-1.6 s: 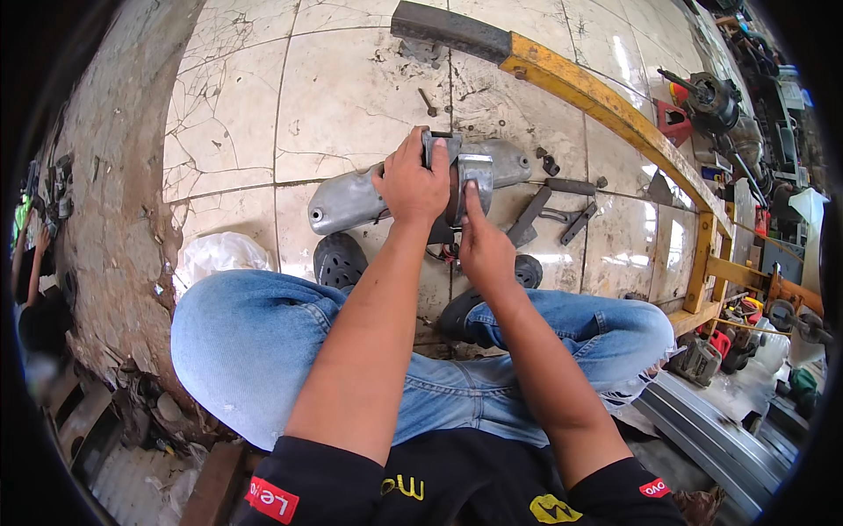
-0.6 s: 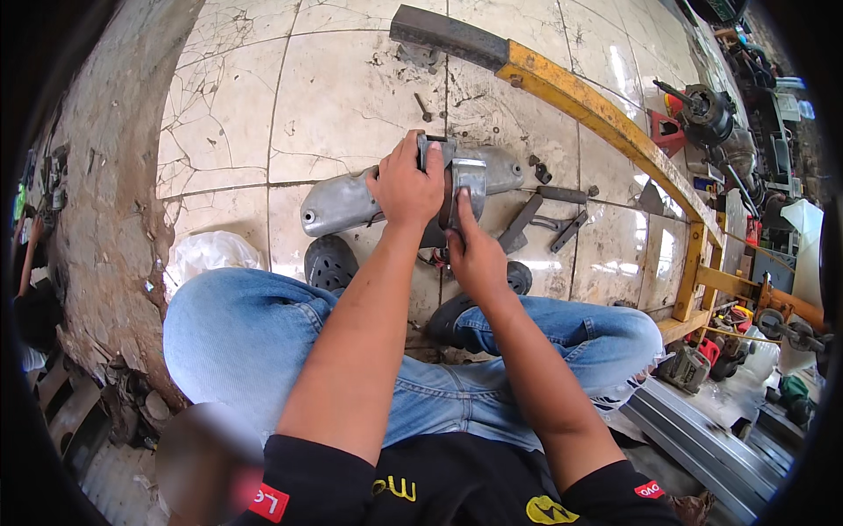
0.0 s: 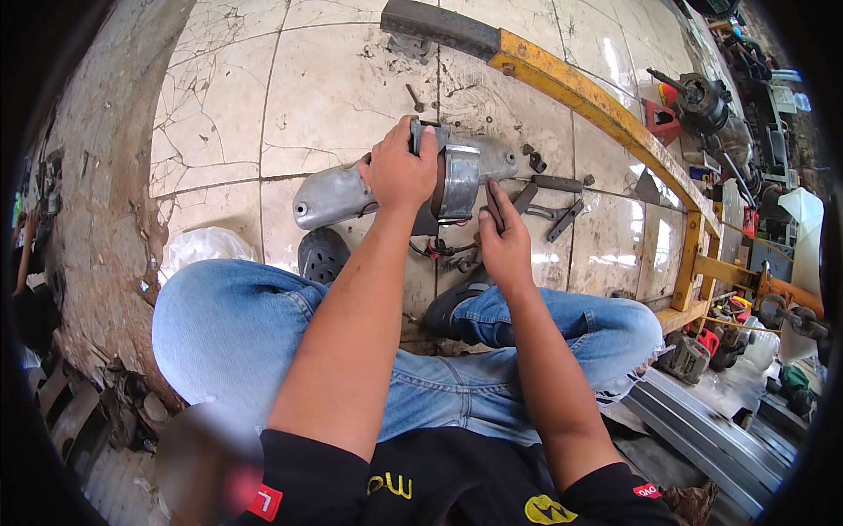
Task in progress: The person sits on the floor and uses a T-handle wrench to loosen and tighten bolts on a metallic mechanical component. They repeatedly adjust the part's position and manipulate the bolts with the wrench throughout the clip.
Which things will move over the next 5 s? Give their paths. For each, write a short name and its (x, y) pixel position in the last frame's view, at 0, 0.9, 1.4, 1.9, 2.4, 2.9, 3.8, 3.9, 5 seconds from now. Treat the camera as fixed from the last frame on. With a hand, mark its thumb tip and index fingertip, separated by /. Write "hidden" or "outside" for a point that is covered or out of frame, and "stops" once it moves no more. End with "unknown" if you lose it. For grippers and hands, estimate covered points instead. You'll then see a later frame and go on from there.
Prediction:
folded brown sandpaper: (494, 206) (476, 178) (465, 181) (463, 187) (463, 177) (461, 172) (461, 193) (462, 190) (464, 173)
right hand: (483, 209)/(496, 179) (474, 196)/(481, 181) (456, 186)/(472, 175) (457, 188)/(466, 192) (456, 180)/(466, 186) (448, 173)/(486, 165) (448, 191)/(489, 183) (449, 187)/(492, 179) (454, 170)/(493, 167)

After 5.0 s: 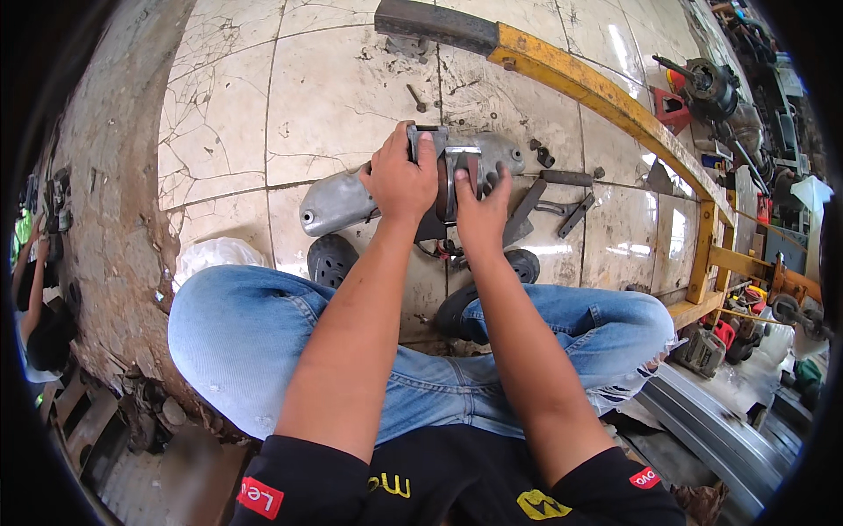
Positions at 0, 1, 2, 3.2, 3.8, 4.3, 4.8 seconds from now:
folded brown sandpaper: (470, 172) (471, 165) (475, 176) (480, 167) (473, 169) (485, 158) (481, 158)
right hand: (460, 171)/(500, 164) (468, 163)/(476, 163) (462, 172)/(483, 165) (468, 168)/(483, 166) (468, 165)/(481, 168) (470, 160)/(486, 161) (469, 164)/(481, 160)

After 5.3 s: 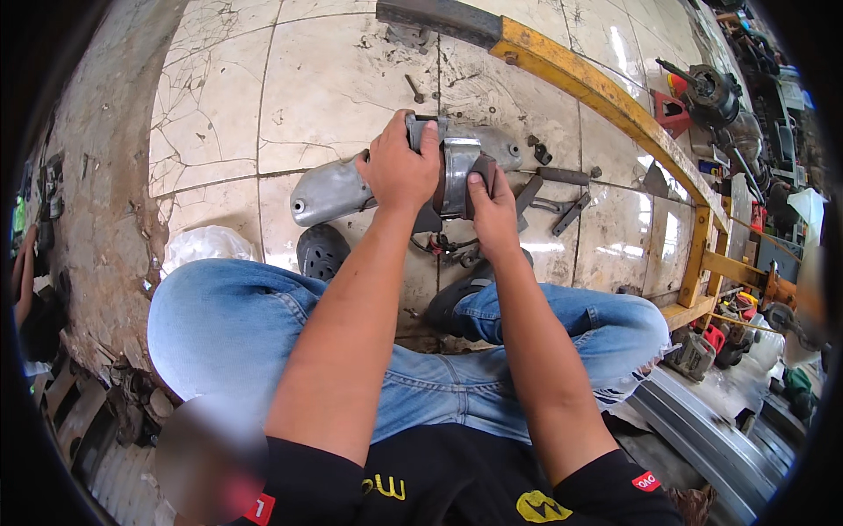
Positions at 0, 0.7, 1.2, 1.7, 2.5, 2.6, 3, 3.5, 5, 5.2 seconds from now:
grey metal housing with bracket: (445, 172) (433, 171) (424, 167) (427, 166) (428, 185) (433, 193) (435, 199) (430, 187) (438, 185) (442, 182)
folded brown sandpaper: (482, 175) (460, 178) (447, 188) (465, 168) (450, 244) (447, 248) (444, 253) (455, 230) (475, 180) (475, 186)
left hand: (431, 127)/(400, 115) (422, 123)/(395, 114) (411, 123)/(391, 114) (410, 121)/(392, 113) (412, 155)/(386, 139) (416, 168)/(387, 148) (417, 177)/(387, 154) (413, 159)/(384, 142) (424, 148)/(390, 136) (425, 148)/(391, 137)
right hand: (472, 164)/(474, 160) (445, 179)/(471, 154) (434, 185)/(477, 169) (475, 160)/(477, 158) (451, 242)/(473, 184) (446, 245)/(469, 186) (446, 251)/(468, 195) (458, 229)/(465, 204) (475, 164)/(470, 169) (476, 169)/(471, 173)

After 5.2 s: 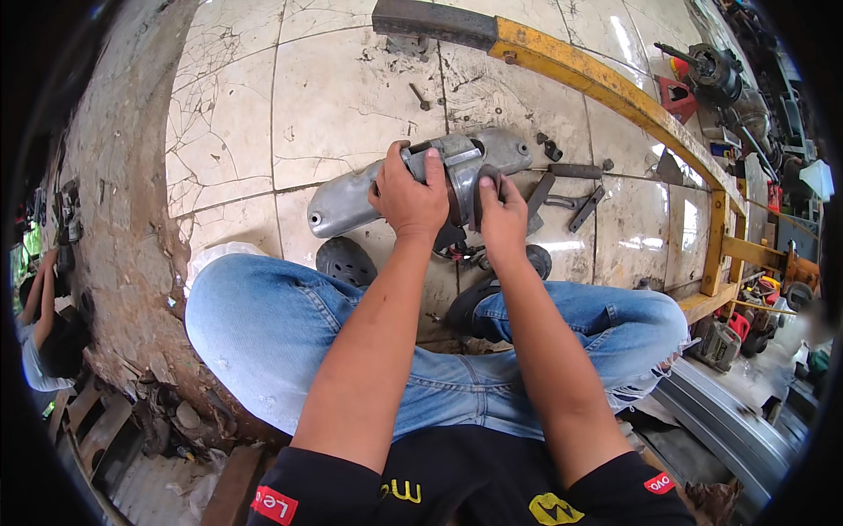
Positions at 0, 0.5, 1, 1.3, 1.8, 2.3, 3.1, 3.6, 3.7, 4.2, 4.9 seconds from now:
folded brown sandpaper: (485, 188) (482, 181) (491, 180) (498, 190) (482, 195) (481, 176) (476, 177) (487, 181) (485, 188) (465, 186) (463, 199)
right hand: (484, 171)/(480, 176) (480, 169)/(480, 180) (497, 158)/(489, 167) (496, 175)/(494, 177) (479, 177)/(496, 175) (476, 171)/(502, 172) (480, 162)/(503, 164) (501, 162)/(490, 163) (498, 167)/(485, 166) (474, 166)/(477, 161) (463, 184)/(496, 161)

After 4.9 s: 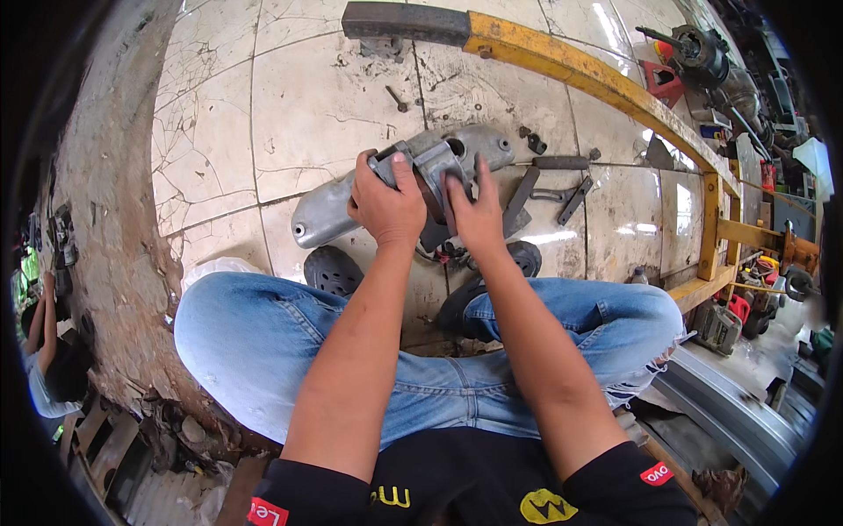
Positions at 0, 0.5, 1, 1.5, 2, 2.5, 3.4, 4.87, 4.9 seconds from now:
grey metal housing with bracket: (427, 183) (428, 181) (423, 176) (425, 174) (408, 172) (404, 169) (425, 169) (432, 170) (432, 170)
folded brown sandpaper: (449, 199) (449, 202) (453, 185) (462, 198) (478, 190) (478, 181) (462, 190) (460, 204) (461, 203)
left hand: (400, 155)/(369, 153) (404, 153)/(373, 150) (400, 145)/(370, 145) (399, 134)/(370, 134) (386, 123)/(359, 122) (385, 122)/(354, 121) (406, 141)/(368, 128) unknown
right hand: (448, 183)/(482, 158) (447, 184)/(486, 152) (456, 168)/(489, 154) (470, 178)/(476, 171) (477, 181)/(472, 180) (473, 182)/(474, 171) (463, 235)/(456, 174) (472, 226)/(460, 173) (472, 225)/(461, 172)

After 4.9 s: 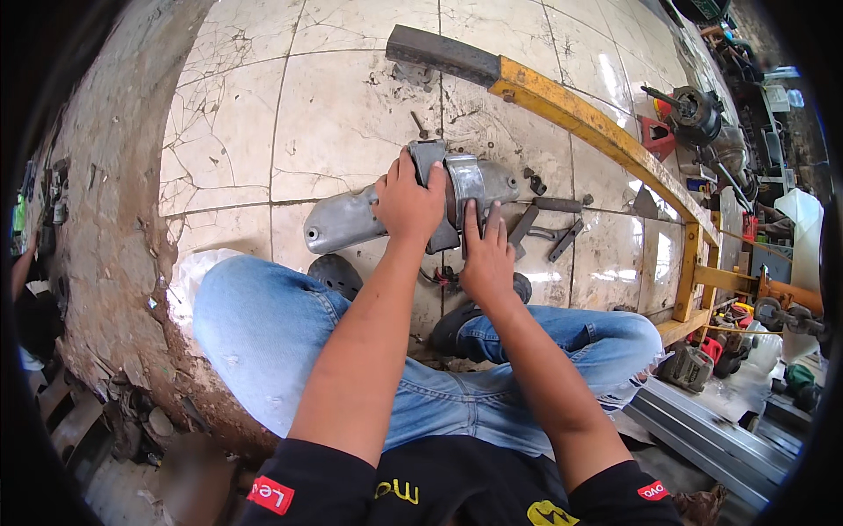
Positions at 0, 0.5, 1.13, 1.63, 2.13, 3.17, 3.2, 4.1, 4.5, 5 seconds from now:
grey metal housing with bracket: (449, 192) (448, 187) (451, 184) (451, 187) (450, 186) (438, 195) (436, 191) (426, 183) stops
folded brown sandpaper: (470, 225) (490, 177) (495, 177) (479, 187) (465, 190) (461, 201) (459, 196) (456, 176) (454, 196) (464, 183)
left hand: (438, 168)/(403, 151) (440, 163)/(405, 145) (440, 162)/(406, 145) (439, 164)/(405, 146) (437, 159)/(403, 144) (432, 168)/(399, 152) (430, 168)/(398, 151) (424, 158)/(391, 144) stops
right hand: (477, 246)/(474, 197) (481, 214)/(481, 170) (488, 207)/(488, 161) (478, 222)/(488, 165) (476, 223)/(476, 180) (455, 233)/(462, 190) (455, 231)/(461, 188) (463, 224)/(459, 183) stops

